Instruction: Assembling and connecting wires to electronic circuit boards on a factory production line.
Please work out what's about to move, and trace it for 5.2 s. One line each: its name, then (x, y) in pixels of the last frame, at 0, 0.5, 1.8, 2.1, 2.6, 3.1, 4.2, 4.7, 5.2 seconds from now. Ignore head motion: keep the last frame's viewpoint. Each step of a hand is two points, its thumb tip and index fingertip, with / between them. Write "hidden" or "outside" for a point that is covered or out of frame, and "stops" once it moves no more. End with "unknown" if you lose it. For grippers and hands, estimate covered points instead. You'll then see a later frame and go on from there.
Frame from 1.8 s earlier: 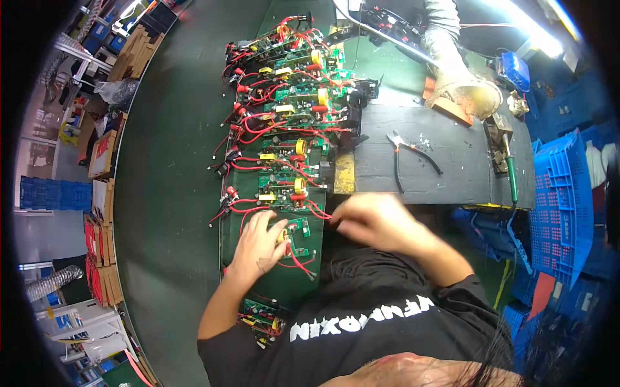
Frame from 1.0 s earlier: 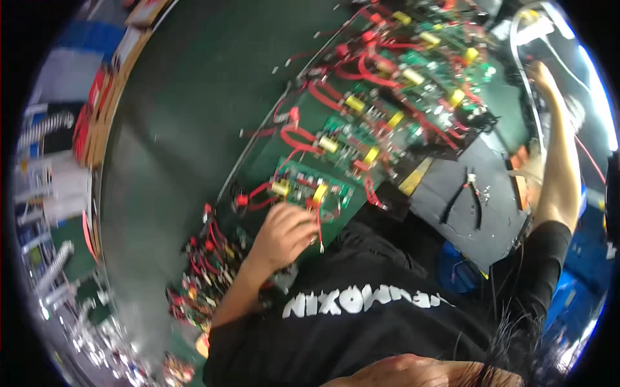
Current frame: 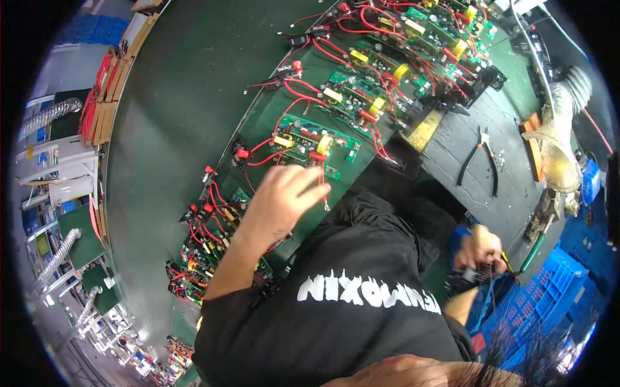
black plastic socket panel: (471, 277) (418, 224) (363, 185) (362, 186) (367, 175) (367, 179) (360, 178) (359, 177) (364, 183)
left hand: (307, 192)/(319, 183) (324, 196)/(322, 194) (338, 183)/(342, 175) (339, 187)/(342, 178) (328, 189)/(327, 174) (337, 197)/(337, 187) (339, 194)/(335, 185) (335, 194)/(334, 184) (322, 200)/(325, 187)
right hand: (503, 265)/(481, 256) (419, 225)/(420, 199) (362, 178)/(367, 161) (358, 183)/(365, 167) (367, 165)/(368, 150) (369, 170)/(371, 158) (357, 176)/(366, 162) (357, 176)/(362, 162) (362, 177)/(373, 163)

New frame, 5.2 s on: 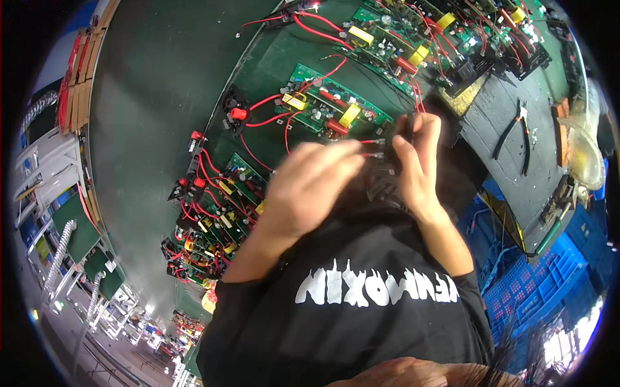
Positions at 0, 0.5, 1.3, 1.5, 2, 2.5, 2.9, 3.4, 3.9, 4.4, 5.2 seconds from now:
left hand: (346, 169)/(351, 154) (293, 165)/(294, 158) (321, 151)/(324, 135) (378, 181)/(382, 169) (379, 176)/(378, 169) (375, 175)/(376, 168) (379, 179)/(379, 170) (383, 183)/(382, 174) (382, 157)/(376, 144) (314, 88)/(318, 83) (376, 181)/(382, 173)
right hand: (393, 140)/(408, 124) (395, 135)/(409, 121) (395, 132)/(410, 122) (401, 130)/(409, 120) (398, 135)/(402, 122) (400, 135)/(402, 121) (401, 135)/(401, 122) (397, 142)/(401, 124) (404, 138)/(415, 123) (397, 131)/(410, 121) (395, 134)/(409, 124)

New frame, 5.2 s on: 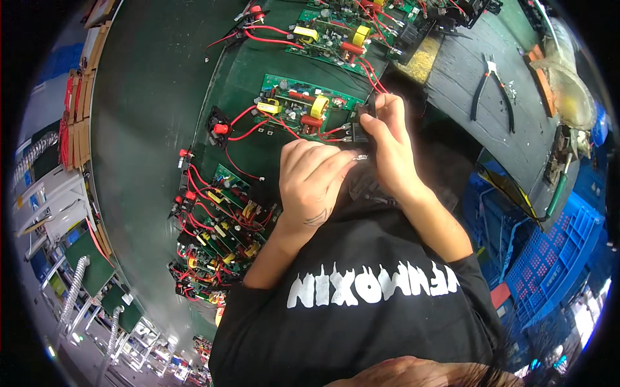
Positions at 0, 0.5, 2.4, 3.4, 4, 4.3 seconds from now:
green circuit board with red wires: (307, 105) (307, 105) (307, 105) (307, 105) (308, 108) (287, 99)
black plastic socket panel: (364, 129) (364, 129) (359, 128) (364, 136) (371, 143) (348, 149)
left hand: (349, 165)/(352, 154) (349, 164)/(349, 154) (350, 165)/(350, 153) (352, 168)/(351, 152) (304, 139)/(321, 87) (282, 131)/(302, 81)
right hand: (361, 116)/(373, 104) (361, 116)/(372, 102) (359, 121)/(366, 103) (362, 126)/(374, 107) (374, 130)/(375, 120) (357, 138)/(356, 124)

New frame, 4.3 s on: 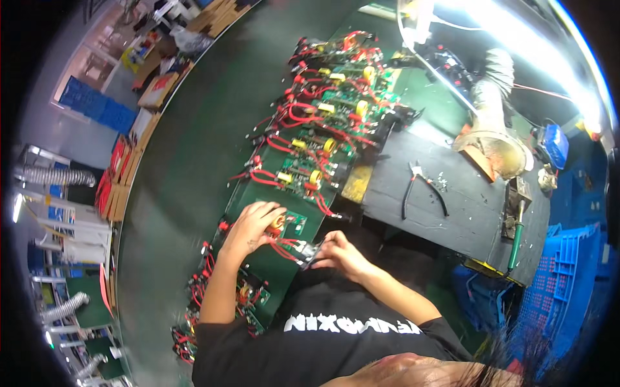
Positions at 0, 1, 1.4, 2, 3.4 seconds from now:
green circuit board with red wires: (274, 221) (252, 209) stops
black plastic socket panel: (312, 254) (285, 214) (285, 214) hidden hidden
left hand: (271, 242)/(283, 210) (310, 249)/(307, 240) (303, 255)/(306, 247) (385, 234)/(388, 226) (424, 349)/(431, 337)
right hand: (323, 248)/(324, 239) (447, 220)/(453, 218) (441, 228)/(446, 228) (451, 281)/(451, 272) (449, 365)/(450, 360)

